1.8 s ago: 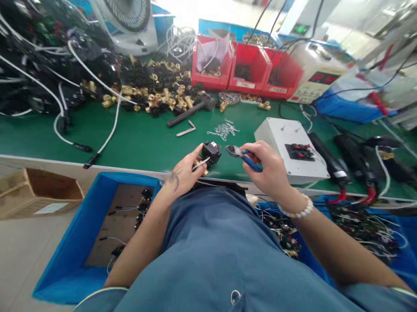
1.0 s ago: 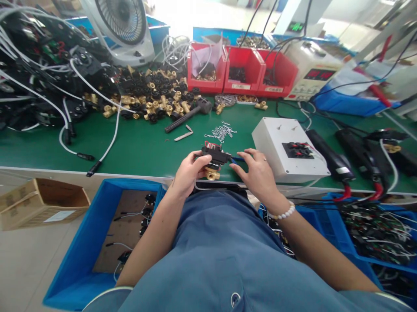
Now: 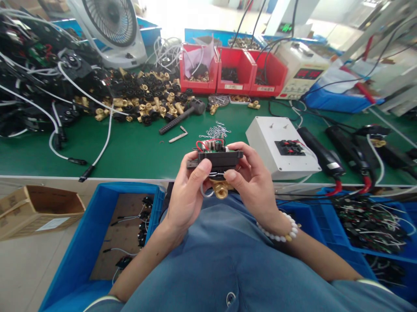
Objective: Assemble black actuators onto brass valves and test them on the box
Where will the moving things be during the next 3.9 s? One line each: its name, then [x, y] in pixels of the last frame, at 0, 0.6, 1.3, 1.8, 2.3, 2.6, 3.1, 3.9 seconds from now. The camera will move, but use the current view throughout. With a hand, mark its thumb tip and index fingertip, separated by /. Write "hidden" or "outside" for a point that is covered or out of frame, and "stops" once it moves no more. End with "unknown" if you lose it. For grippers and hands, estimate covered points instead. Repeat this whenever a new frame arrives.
black actuator with brass valve: [218, 162] [217, 160] [204, 155] stops
blue-handled cutting pliers: hidden hidden [226, 164] [257, 143] [259, 148] [227, 163] [240, 150] [229, 157]
left hand: [210, 156]/[207, 151] [193, 149]/[215, 152] [213, 169]/[193, 147] [210, 173]/[194, 146] [206, 174]/[197, 147] stops
right hand: [223, 171]/[227, 148] [234, 157]/[235, 138] [223, 174]/[229, 159] [252, 153]/[247, 140] [248, 155]/[246, 140] [236, 164]/[226, 158] [241, 157]/[234, 146] [234, 159]/[225, 153]

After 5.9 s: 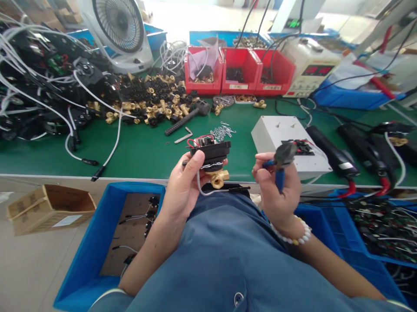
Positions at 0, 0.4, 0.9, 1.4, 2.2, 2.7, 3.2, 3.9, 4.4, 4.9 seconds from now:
black actuator with brass valve: [210, 157] [210, 156] [207, 155] [214, 160] [215, 160] [222, 164] [222, 165] [226, 172] [226, 166] [222, 163]
blue-handled cutting pliers: [281, 162] [272, 167] [238, 168] [229, 167] stops
left hand: [205, 149]/[208, 149] [204, 147]/[208, 146] [201, 148]/[205, 151] [208, 155]/[209, 152] [210, 158]/[207, 153] [201, 154]/[222, 153] [197, 152]/[225, 154] [217, 170]/[214, 156] [203, 156]/[226, 160] [200, 155]/[221, 156]
right hand: [257, 167]/[250, 154] [248, 169]/[247, 164] [231, 168]/[233, 165] [231, 165]/[229, 138] [225, 168]/[219, 145] [277, 122]/[277, 124] [278, 117]/[279, 125] [277, 121]/[278, 124] stops

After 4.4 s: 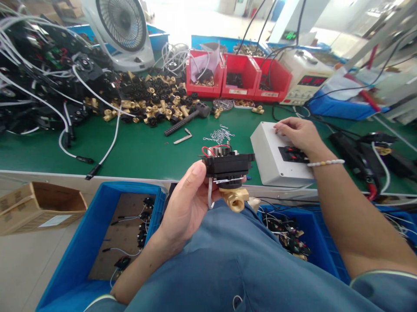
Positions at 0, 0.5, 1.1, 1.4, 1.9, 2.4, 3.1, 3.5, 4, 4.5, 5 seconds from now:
black actuator with brass valve: [228, 168] [224, 165] [224, 166] [224, 166] [215, 163] [217, 165] [190, 173] [182, 172] [181, 173] [198, 173] [229, 170]
left hand: [206, 157]/[227, 162] [203, 156]/[223, 157] [202, 155]/[224, 154] [203, 155]/[223, 154] [204, 158]/[210, 153] [195, 157]/[218, 166] [189, 157]/[215, 151] [182, 156]/[207, 146] [187, 157]/[210, 146] [200, 169]/[223, 150] [219, 168]/[218, 153]
right hand: [275, 127]/[276, 129] [275, 126]/[275, 129] [276, 127]/[274, 129] [277, 126]/[274, 129] [274, 128]/[274, 129] [275, 129]/[274, 130] [274, 122]/[274, 128] [280, 109]/[275, 129] [276, 117]/[274, 130] [276, 125]/[273, 128] [276, 122]/[274, 128]

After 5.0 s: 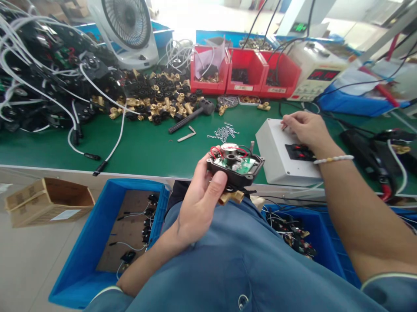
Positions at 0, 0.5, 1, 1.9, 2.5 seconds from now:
black actuator with brass valve: [233, 167] [236, 169] [233, 168] [225, 164] [222, 164]
left hand: [223, 166]/[223, 150] [244, 181]/[214, 144] [237, 176]/[219, 151] [218, 157]/[221, 159] [214, 157]/[213, 154]
right hand: [284, 119]/[280, 125] [281, 118]/[282, 125] [281, 118]/[281, 125] [282, 119]/[282, 125] [309, 107]/[305, 111]

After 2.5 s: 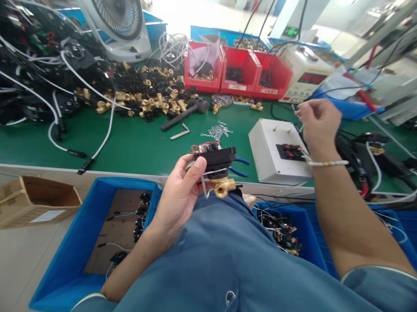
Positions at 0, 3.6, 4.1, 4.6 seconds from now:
black actuator with white cable: hidden [107, 82] [107, 75] [94, 124]
left hand: [206, 155]/[206, 152] [30, 165]/[29, 169] [38, 129]/[38, 130] [135, 138]/[147, 128]

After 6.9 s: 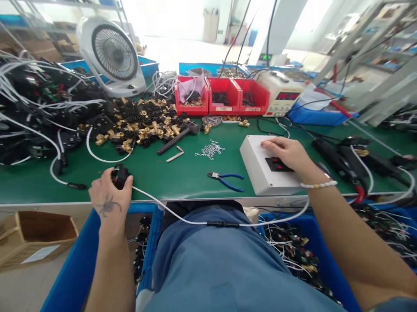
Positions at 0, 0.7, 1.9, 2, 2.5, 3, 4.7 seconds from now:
black actuator with white cable: [119, 177] [193, 191] [196, 188] [199, 191] [204, 188] [193, 182] [193, 182]
white test cable with black connector: [293, 217] [293, 217] [297, 214] [298, 213] [299, 209] [302, 203] [296, 196]
left hand: [134, 175]/[119, 169] [193, 203]/[186, 175] [199, 201]/[192, 166] [201, 203]/[196, 166] [206, 202]/[199, 168] [222, 220]/[217, 209] [233, 215]/[230, 214]
right hand: [265, 144]/[261, 142] [263, 143]/[261, 145] [242, 229]/[237, 221] [240, 227]/[235, 223] [230, 223]/[226, 222] [244, 224]/[237, 225] [248, 212]/[240, 214]

